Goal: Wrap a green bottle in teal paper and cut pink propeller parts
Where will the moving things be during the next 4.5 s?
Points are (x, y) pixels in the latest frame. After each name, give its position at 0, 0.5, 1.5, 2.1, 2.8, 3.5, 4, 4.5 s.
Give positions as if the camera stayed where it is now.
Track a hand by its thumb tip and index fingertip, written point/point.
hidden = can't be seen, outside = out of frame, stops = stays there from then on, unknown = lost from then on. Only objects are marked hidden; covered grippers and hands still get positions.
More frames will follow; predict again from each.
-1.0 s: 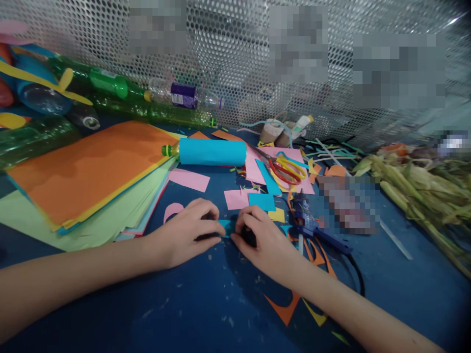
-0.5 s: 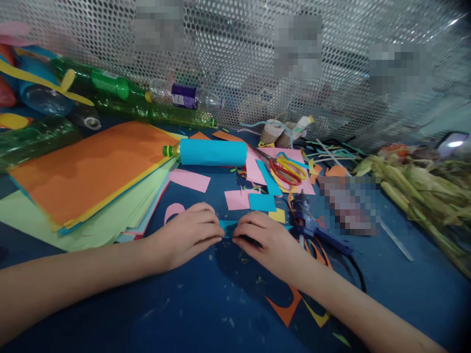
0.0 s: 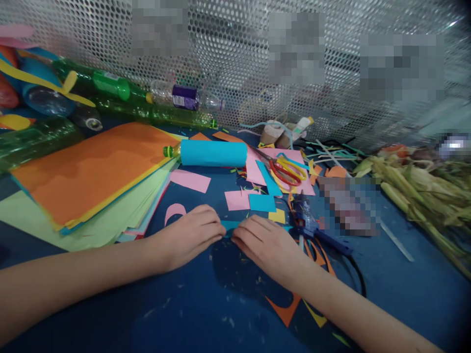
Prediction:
right hand: (237, 238)/(234, 237) (238, 231)/(236, 233) (240, 232)/(236, 235) (237, 233)/(233, 235) (240, 233)/(238, 236) (241, 235)/(239, 238) (240, 232)/(238, 235) (252, 213)/(251, 224)

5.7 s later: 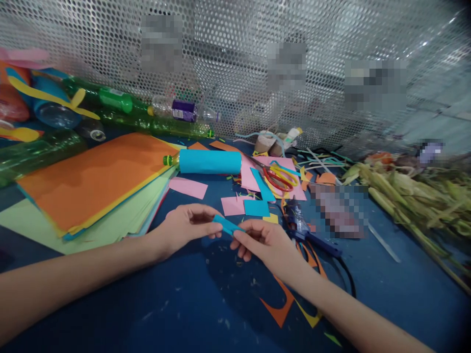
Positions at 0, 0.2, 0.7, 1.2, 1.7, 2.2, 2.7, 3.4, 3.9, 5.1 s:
dark blue hot glue gun: (304, 231) (304, 231) (304, 231) (304, 231) (304, 231) (304, 231) hidden hidden (305, 213) (275, 233)
orange paper offcut with holes: (310, 257) (310, 257) (310, 257) (310, 257) (310, 257) (310, 257) (310, 257) (310, 257) (269, 257) (244, 250)
right hand: (233, 233)/(233, 238) (234, 233)/(233, 238) (236, 236)/(233, 231) (236, 235)/(234, 234) (235, 232)/(232, 233) (230, 236)/(230, 236) (262, 228)/(261, 232) unknown

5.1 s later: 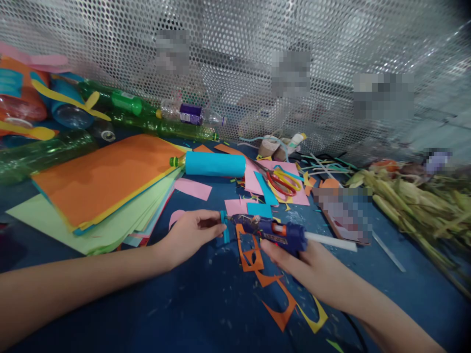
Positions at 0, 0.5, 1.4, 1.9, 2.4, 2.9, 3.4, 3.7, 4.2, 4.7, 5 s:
dark blue hot glue gun: (280, 234) (279, 234) (279, 240) (280, 240) (281, 247) (279, 253) (319, 230) (313, 232) (317, 240) stops
orange paper offcut with holes: (249, 250) (250, 249) (252, 258) (252, 258) (252, 258) (252, 258) (252, 258) (252, 258) (266, 268) (294, 189) (311, 156)
left hand: (226, 228)/(227, 224) (227, 229)/(225, 218) (227, 230)/(227, 217) (227, 229)/(226, 216) (226, 225)/(225, 213) (225, 224)/(223, 212) (226, 224)/(224, 213) stops
right hand: (264, 244)/(255, 238) (262, 240)/(255, 240) (264, 249)/(256, 246) (267, 253)/(254, 243) (269, 260)/(257, 256) (271, 272)/(264, 268) (315, 245)/(310, 226) (316, 247)/(318, 232) (251, 272)/(246, 229) (285, 188)/(284, 186) (297, 161)/(299, 148)

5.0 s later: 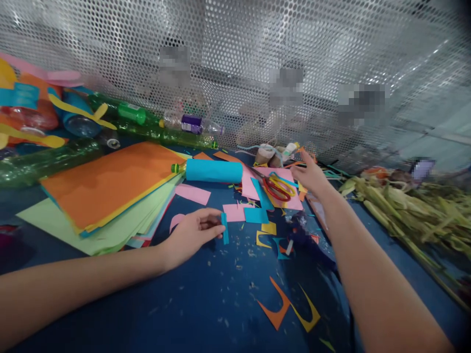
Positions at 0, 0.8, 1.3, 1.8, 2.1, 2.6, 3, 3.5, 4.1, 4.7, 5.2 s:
small teal paper strip: (225, 228) (229, 227) (229, 230) (228, 230) (230, 231) (232, 235) (229, 240) (231, 241) (234, 227) (234, 227) (231, 242)
left hand: (225, 228)/(223, 218) (226, 229)/(224, 221) (228, 233)/(223, 228) (227, 232)/(225, 228) (226, 233)/(221, 231) (226, 238)/(225, 237) (225, 241)/(230, 239) (226, 243)/(232, 246) (223, 232)/(224, 231) (221, 229)/(225, 229) (227, 243)/(236, 241)
right hand: (289, 168)/(291, 156) (228, 241)/(232, 236) (235, 238)/(235, 237) (239, 237)/(236, 239) (239, 236)/(236, 236) (239, 239)/(233, 233) (240, 243)/(234, 242) (238, 245)/(233, 245) (250, 231)/(244, 229) (248, 231)/(244, 228) (239, 245)/(234, 243)

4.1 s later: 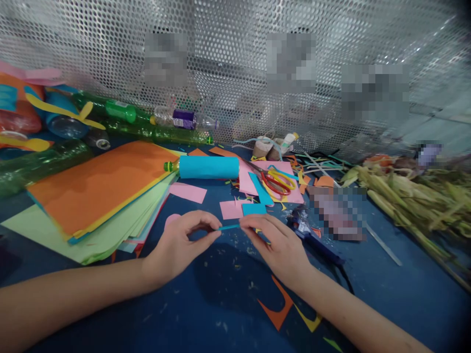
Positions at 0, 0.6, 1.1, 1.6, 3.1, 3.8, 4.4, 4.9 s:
small teal paper strip: (230, 227) (230, 226) (227, 242) (223, 226) (207, 205) (208, 202) (209, 205) (205, 209)
red and yellow scissors: (271, 180) (271, 180) (271, 180) (271, 180) hidden (248, 245) (247, 245) (246, 241)
left hand: (218, 232)/(219, 231) (216, 229)/(220, 229) (222, 244)/(232, 240) (219, 228)/(224, 228) (209, 204)/(209, 206) (211, 200)/(208, 206) (212, 204)/(211, 208) (214, 202)/(213, 206)
right hand: (247, 229)/(240, 228) (245, 229)/(240, 227) (235, 245)/(230, 243) (245, 222)/(246, 223) unknown

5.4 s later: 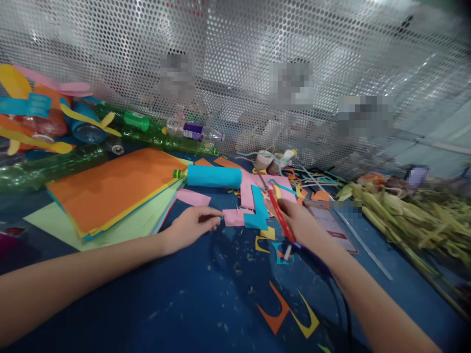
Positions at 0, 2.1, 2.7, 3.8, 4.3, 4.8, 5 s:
teal paper rectangle: (255, 222) (253, 220) (251, 223) (238, 240) stops
red and yellow scissors: (276, 207) (279, 197) stops
left hand: (221, 221)/(227, 218) (231, 272)/(231, 267) (225, 299)/(224, 281) (225, 258)/(231, 261) stops
right hand: (267, 205)/(273, 217) (251, 231)/(249, 230) (251, 231)/(249, 233) (242, 256)/(241, 257) (246, 259)/(242, 261) (242, 259)/(241, 261) (241, 258)/(239, 259)

